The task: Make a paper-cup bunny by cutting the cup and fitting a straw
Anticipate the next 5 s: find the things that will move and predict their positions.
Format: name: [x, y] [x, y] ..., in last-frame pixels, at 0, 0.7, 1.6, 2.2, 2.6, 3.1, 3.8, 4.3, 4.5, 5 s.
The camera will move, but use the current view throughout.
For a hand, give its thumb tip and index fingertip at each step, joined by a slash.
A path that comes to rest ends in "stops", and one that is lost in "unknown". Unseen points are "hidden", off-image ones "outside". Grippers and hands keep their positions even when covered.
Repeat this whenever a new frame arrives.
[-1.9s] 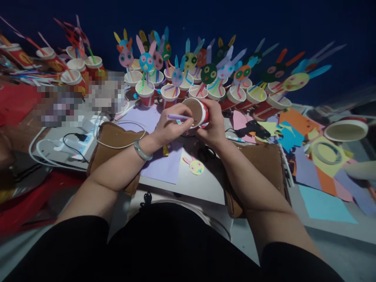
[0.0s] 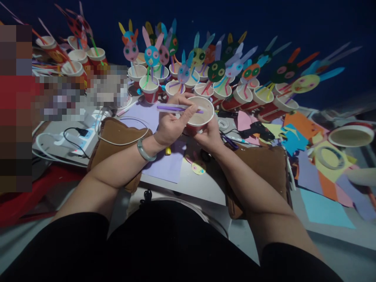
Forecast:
purple straws: [177, 109] [176, 114] [177, 116] [180, 115] [178, 115] [187, 104] [178, 107] [183, 96] [177, 93] [168, 83]
left hand: [194, 109]/[193, 105] [193, 110]/[191, 108] [196, 112]/[191, 110] [199, 110]/[194, 107] [203, 114]/[191, 117] [200, 111]/[193, 114] [196, 112]/[197, 110] [199, 103]/[196, 105] [186, 87]/[195, 98] [173, 80]/[183, 88]
right hand: [180, 132]/[189, 103] [181, 132]/[190, 104] [181, 132]/[194, 102] [181, 130]/[188, 106] [182, 129]/[188, 106] [183, 127]/[191, 103] [186, 125]/[197, 100] [184, 125]/[195, 100] [185, 125]/[192, 103] [187, 126]/[193, 107]

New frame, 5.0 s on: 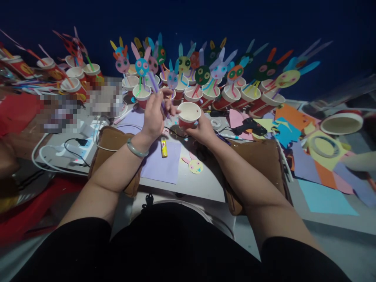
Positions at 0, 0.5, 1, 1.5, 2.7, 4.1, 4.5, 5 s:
purple straws: [157, 91] [185, 105] [199, 111] [196, 104] [188, 103] [189, 109] stops
roll of clear tape: [216, 124] [216, 124] [216, 124] [216, 124] [220, 112] [205, 117] [206, 116] [205, 113]
left hand: [161, 88]/[172, 94] [189, 110]/[193, 114] [199, 119]/[190, 126] [198, 113]/[189, 122] [190, 106]/[184, 119] [203, 124]/[190, 124] [203, 124]/[193, 124] [199, 125]/[191, 124]
right hand: [182, 129]/[186, 110] [182, 128]/[189, 100] [193, 108]/[197, 120] [223, 90]/[219, 104] [221, 111]/[223, 113] [197, 112]/[204, 120] [198, 110]/[204, 120] [198, 110]/[196, 122]

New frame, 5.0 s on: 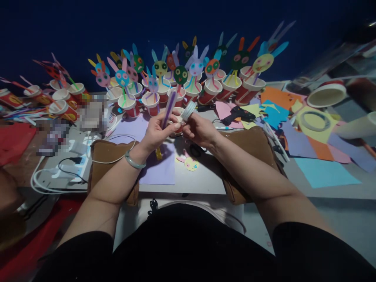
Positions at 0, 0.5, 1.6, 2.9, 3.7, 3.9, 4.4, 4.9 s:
purple straws: [169, 110] [159, 99] [167, 108] [154, 98] [162, 105] stops
roll of clear tape: [189, 111] [181, 116] [182, 118] [178, 116] [184, 121] stops
small black snips: hidden hidden hidden [207, 127] [186, 130] [186, 131] [188, 134] [189, 135]
left hand: [182, 124]/[176, 124] [172, 113]/[166, 116] [177, 130]/[171, 127] [172, 113]/[164, 116] [178, 116]/[169, 121] [180, 116]/[169, 122] [182, 117]/[171, 124] [182, 119]/[173, 125]
right hand: [181, 109]/[181, 121] [178, 118]/[178, 136] [181, 116]/[194, 118] [207, 131]/[210, 125] [190, 123]/[186, 140] [189, 124]/[186, 140] [184, 123]/[184, 137] [184, 124]/[183, 138]

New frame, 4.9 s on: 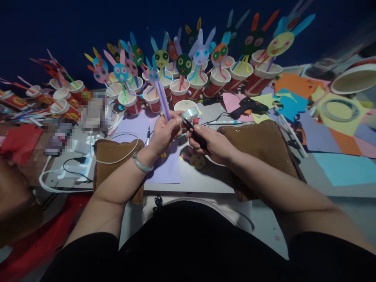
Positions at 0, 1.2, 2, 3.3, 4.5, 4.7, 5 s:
purple straws: [164, 102] [168, 105] [165, 104] [191, 121] [172, 108] [171, 107] [175, 112]
roll of clear tape: [190, 115] [192, 116] [190, 113] [197, 118] [201, 119] [209, 113] [212, 110]
small black snips: [194, 132] [194, 129] [196, 127] hidden [216, 123] stops
left hand: [187, 115]/[176, 121] [190, 118]/[180, 125] [188, 114]/[178, 123] [197, 138]/[193, 136] [192, 123]/[188, 128] [188, 117]/[189, 124] [198, 131]/[187, 128]
right hand: [188, 120]/[188, 135] [190, 121]/[190, 132] [196, 119]/[194, 133] [195, 127]/[200, 123] [212, 114]/[211, 114] [222, 104]/[219, 106] [225, 101]/[223, 101]

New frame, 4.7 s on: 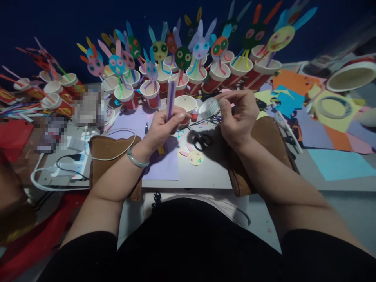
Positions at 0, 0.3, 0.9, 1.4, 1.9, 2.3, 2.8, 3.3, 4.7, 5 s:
purple straws: [170, 101] [174, 107] [191, 120] [184, 122] [188, 126] [188, 126] [191, 130] [193, 129] hidden [187, 115]
roll of clear tape: [209, 108] [212, 105] [211, 108] [209, 108] [216, 102] [215, 103] [217, 102] [217, 103] [202, 121] [197, 126]
left hand: [188, 111]/[189, 119] [198, 126]/[186, 124] [186, 134]/[191, 135] [179, 133]/[184, 133] [176, 138]/[181, 139] [175, 135]/[179, 137] [186, 137]/[187, 139] [186, 136]/[188, 138] unknown
right hand: [222, 99]/[219, 102] [226, 96]/[223, 96] [224, 97]/[221, 98] [222, 98]/[220, 100] [228, 94]/[223, 90] [229, 92]/[227, 93] [233, 92]/[230, 92] [233, 89]/[228, 89] [206, 109]/[207, 109] [198, 117]/[201, 119]

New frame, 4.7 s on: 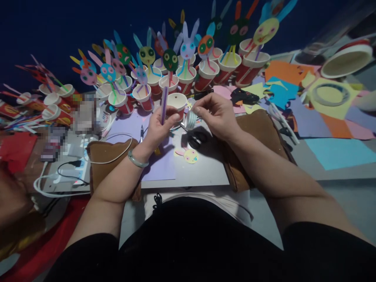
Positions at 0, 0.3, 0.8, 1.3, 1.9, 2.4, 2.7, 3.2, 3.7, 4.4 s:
purple straws: hidden [177, 115] [176, 113] [177, 103] [176, 110] [178, 114] [179, 113] [179, 107] [180, 113] [181, 121]
roll of clear tape: [191, 120] [188, 125] [190, 125] [197, 125] [188, 133] [184, 132] [185, 131] [188, 123] [193, 134] [184, 134]
right hand: [193, 109]/[196, 108] [186, 117]/[191, 118] [189, 116]/[191, 117] [194, 108]/[198, 110] [184, 121]/[190, 119] [185, 118]/[189, 118] [188, 116]/[191, 117] [187, 113]/[193, 113] [185, 120]/[190, 118] [181, 124]/[184, 122]

